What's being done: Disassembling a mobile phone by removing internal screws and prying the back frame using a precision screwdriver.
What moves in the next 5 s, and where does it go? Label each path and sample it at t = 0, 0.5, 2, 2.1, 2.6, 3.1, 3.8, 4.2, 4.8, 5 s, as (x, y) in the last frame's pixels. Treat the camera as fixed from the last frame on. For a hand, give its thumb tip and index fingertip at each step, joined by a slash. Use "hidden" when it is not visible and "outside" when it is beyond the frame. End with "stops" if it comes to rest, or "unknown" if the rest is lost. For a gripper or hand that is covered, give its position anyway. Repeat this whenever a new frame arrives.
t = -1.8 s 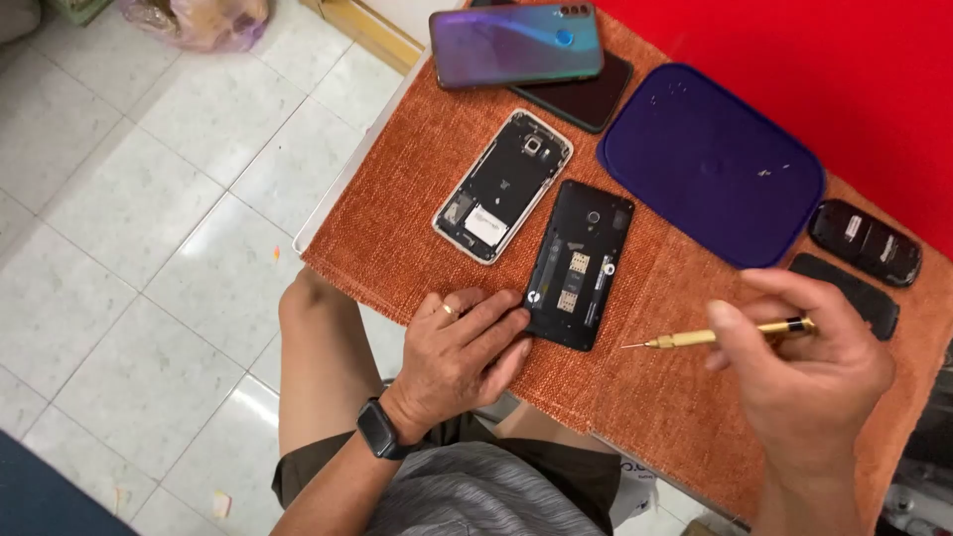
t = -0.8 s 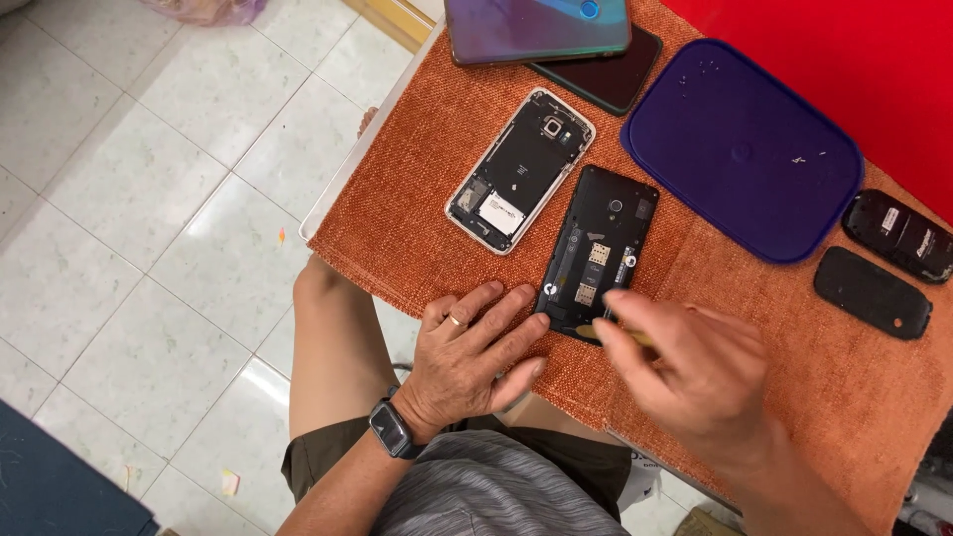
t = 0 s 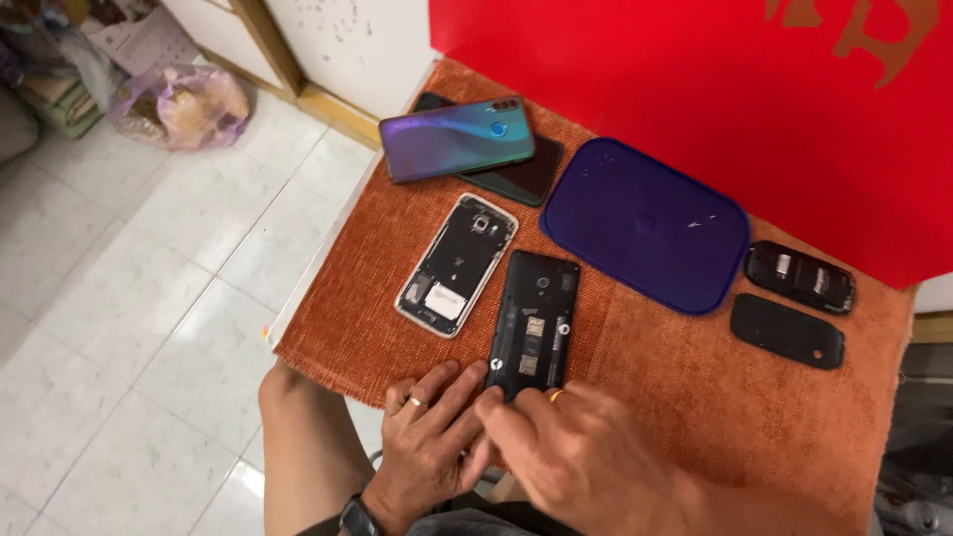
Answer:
left hand: (495, 421)/(496, 387) (473, 418)/(483, 385) (486, 416)/(493, 386) (485, 416)/(492, 384) (490, 417)/(493, 389) (488, 415)/(496, 391) (496, 417)/(493, 387) (486, 413)/(493, 383) (473, 400)/(482, 381) (473, 399)/(488, 365)
right hand: (503, 424)/(492, 393) (500, 431)/(465, 399) (508, 428)/(484, 388) (506, 435)/(503, 441) (512, 440)/(461, 392) (519, 442)/(478, 405) (520, 454)/(466, 433) (506, 488)/(465, 457) (542, 423)/(512, 376) (540, 445)/(489, 413)

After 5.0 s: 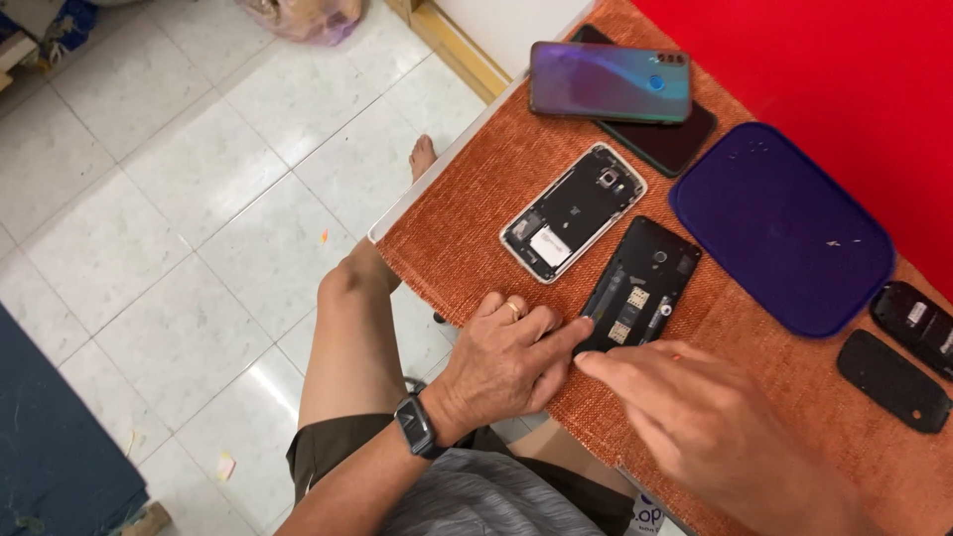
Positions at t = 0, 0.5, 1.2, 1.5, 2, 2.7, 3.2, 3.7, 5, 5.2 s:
left hand: (560, 344)/(587, 315) (560, 352)/(593, 334) (574, 352)/(586, 336) (574, 350)/(584, 335) (578, 352)/(584, 335) (575, 353)/(584, 337) (578, 358)/(583, 339) (578, 360)/(588, 338) (570, 359)/(591, 336) (560, 352)/(587, 340)
right hand: (629, 407)/(591, 360) (618, 387)/(595, 341) (613, 390)/(600, 358) (627, 391)/(611, 387) (610, 396)/(572, 363) (609, 400)/(598, 377) (604, 401)/(583, 366) (612, 410)/(574, 368) (613, 418)/(571, 360) (613, 387)/(592, 351)

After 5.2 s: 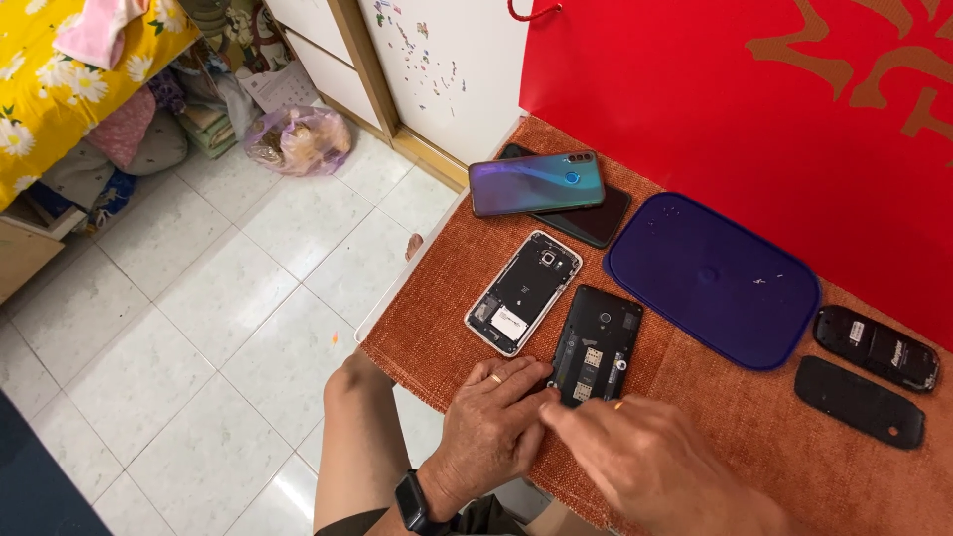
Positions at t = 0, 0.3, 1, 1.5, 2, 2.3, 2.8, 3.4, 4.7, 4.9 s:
left hand: (532, 412)/(554, 397) (545, 415)/(555, 398) (551, 411)/(559, 386) (556, 410)/(557, 389) (553, 407)/(554, 391) (551, 407)/(553, 389) (551, 412)/(553, 391) stops
right hand: (581, 439)/(554, 407) (576, 452)/(541, 419) (588, 437)/(559, 406) (579, 451)/(538, 406) (571, 450)/(542, 416) (572, 454)/(533, 429) (565, 444)/(522, 404) (573, 442)/(536, 410) (577, 449)/(540, 389) (577, 454)/(550, 379)

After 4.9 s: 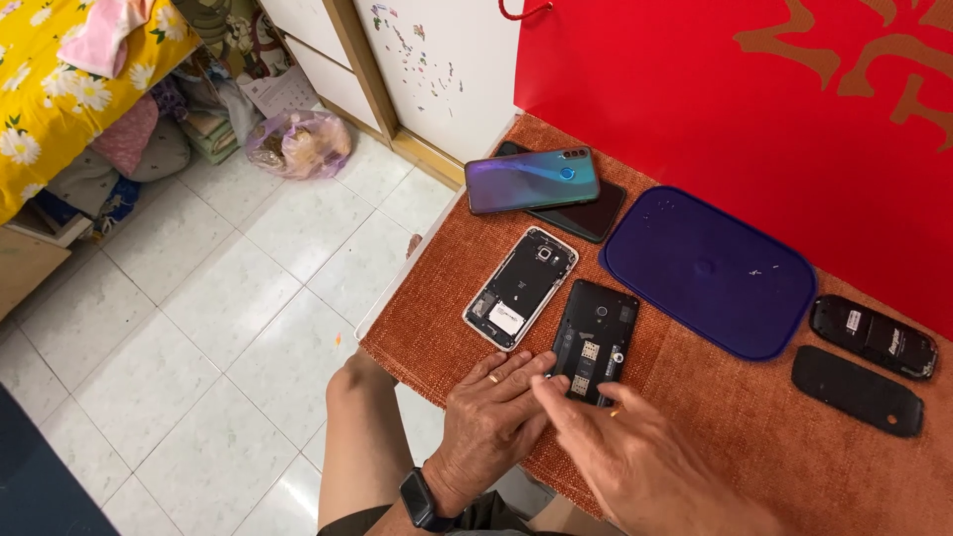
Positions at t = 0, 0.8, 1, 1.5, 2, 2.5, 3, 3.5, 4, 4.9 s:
right hand: (576, 448)/(547, 373) (583, 435)/(546, 399) (577, 448)/(532, 409) (573, 457)/(534, 434) (578, 453)/(533, 415) (574, 453)/(529, 408) (573, 451)/(529, 407) (572, 474)/(517, 433) (578, 441)/(541, 415) (564, 458)/(514, 419)

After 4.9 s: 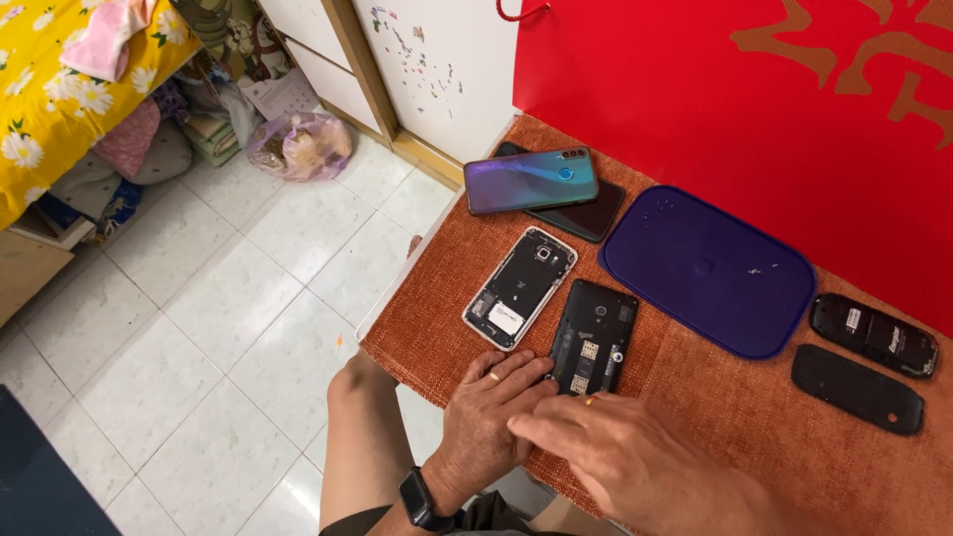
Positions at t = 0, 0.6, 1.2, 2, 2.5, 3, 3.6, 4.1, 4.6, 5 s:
left hand: (553, 406)/(553, 390) (534, 397)/(553, 381) (532, 404)/(554, 392) (529, 410)/(560, 388) (529, 411)/(560, 389) (534, 404)/(558, 386) (537, 400)/(556, 391) (535, 405)/(558, 388) (533, 399)/(550, 389) (529, 406)/(551, 390)
right hand: (564, 457)/(514, 418) (574, 422)/(537, 381) (564, 413)/(558, 398) (567, 432)/(532, 403) (566, 421)/(546, 407) (563, 412)/(550, 385) (576, 438)/(527, 402) (578, 415)/(550, 377) (573, 442)/(532, 413) (574, 437)/(537, 405)

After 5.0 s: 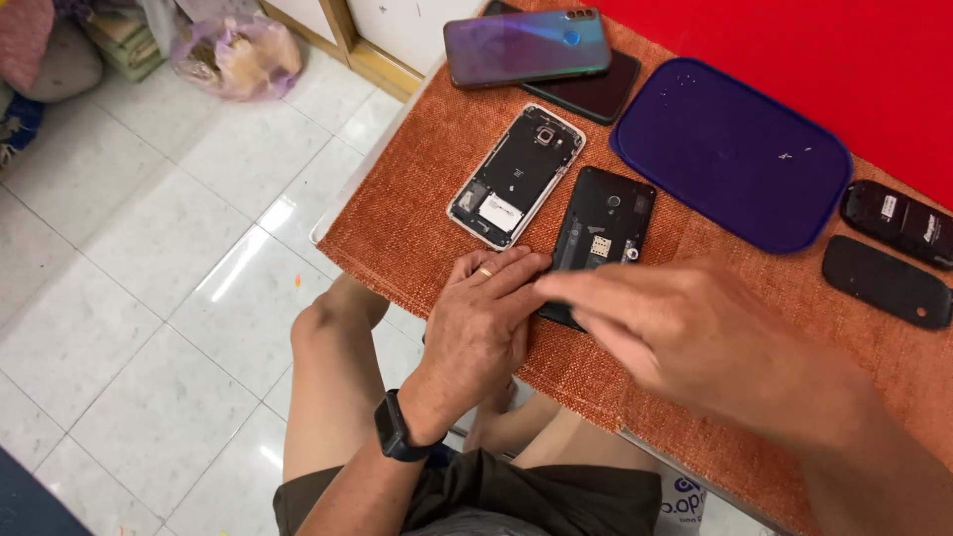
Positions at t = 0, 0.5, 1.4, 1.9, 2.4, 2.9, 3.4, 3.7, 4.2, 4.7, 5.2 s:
right hand: (595, 324)/(550, 287) (607, 330)/(537, 288) (596, 313)/(562, 279) (577, 313)/(553, 275) (569, 319)/(538, 296) (588, 341)/(541, 308) (607, 309)/(558, 272) (605, 307)/(560, 265) (600, 319)/(546, 259) (605, 315)/(552, 276) (584, 320)/(538, 265)

